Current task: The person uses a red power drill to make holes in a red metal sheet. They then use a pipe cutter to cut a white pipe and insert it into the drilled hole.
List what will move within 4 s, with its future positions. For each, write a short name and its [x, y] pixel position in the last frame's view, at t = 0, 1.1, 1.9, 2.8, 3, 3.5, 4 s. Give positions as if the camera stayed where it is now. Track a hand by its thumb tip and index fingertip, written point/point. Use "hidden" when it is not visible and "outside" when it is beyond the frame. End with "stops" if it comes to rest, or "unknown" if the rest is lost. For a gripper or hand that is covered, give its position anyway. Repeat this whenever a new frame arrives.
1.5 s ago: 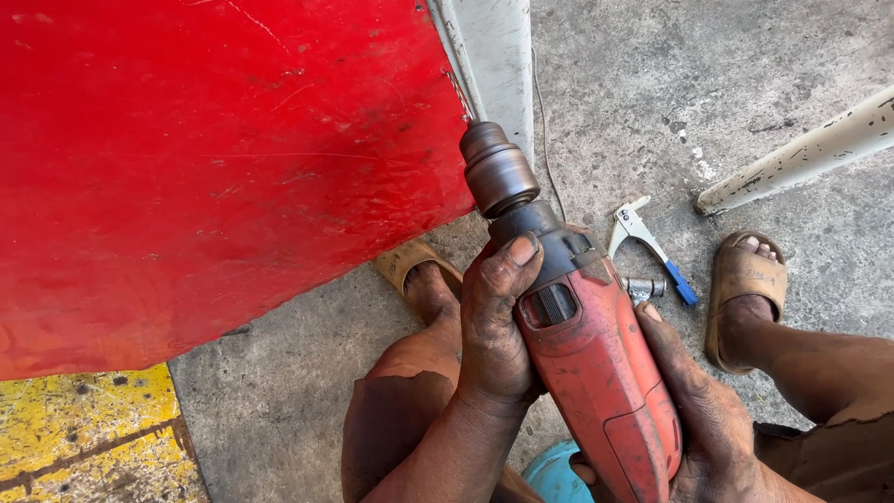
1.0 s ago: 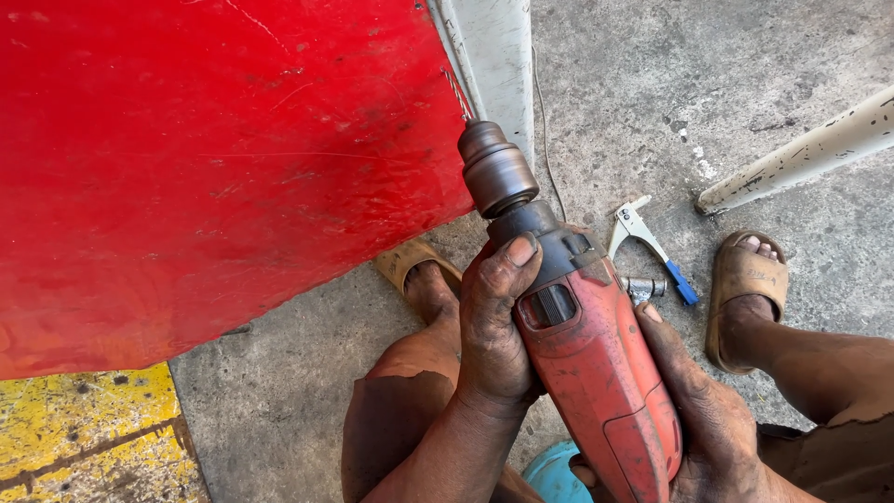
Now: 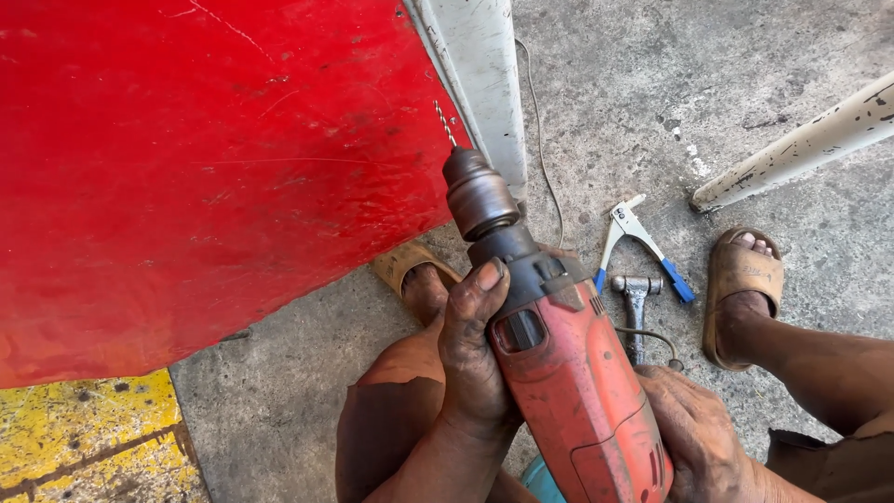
red power drill: [550, 349] [554, 330] [566, 322] stops
left hand: [494, 273]/[548, 257] [491, 254]/[550, 236] [497, 242]/[560, 234] [506, 246]/[556, 238] [509, 243]/[559, 237] [500, 239]/[554, 233] [506, 244]/[549, 236]
right hand: [634, 434]/[617, 385] [628, 429]/[617, 372] [632, 425]/[629, 378] [642, 421]/[637, 393] [637, 426]/[640, 394] [622, 433]/[635, 405] [635, 434]/[639, 398]

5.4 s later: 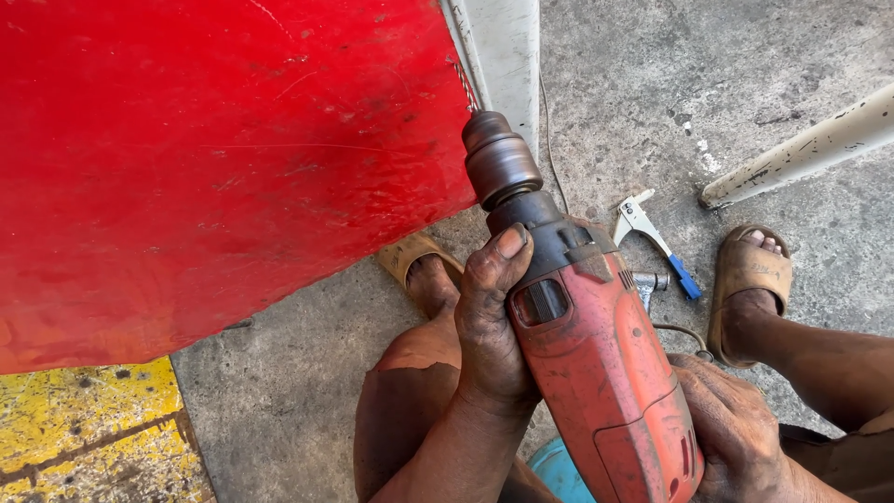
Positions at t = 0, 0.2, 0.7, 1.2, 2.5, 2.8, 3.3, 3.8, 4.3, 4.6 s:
red power drill: [577, 320] [576, 320] [578, 316] [578, 314] [571, 310] stops
left hand: [515, 239]/[572, 232] [516, 240]/[574, 232] [513, 235]/[574, 232] [514, 229]/[569, 234] [508, 233]/[566, 227] [508, 234]/[549, 227] [509, 233]/[560, 220] stops
right hand: [651, 418]/[642, 390] [653, 417]/[643, 391] [649, 415]/[654, 408] [645, 415]/[653, 415] [629, 444]/[641, 397] [636, 461]/[633, 366] [631, 434]/[660, 409] [627, 447]/[653, 403] [624, 448]/[632, 366] [623, 452]/[636, 375]

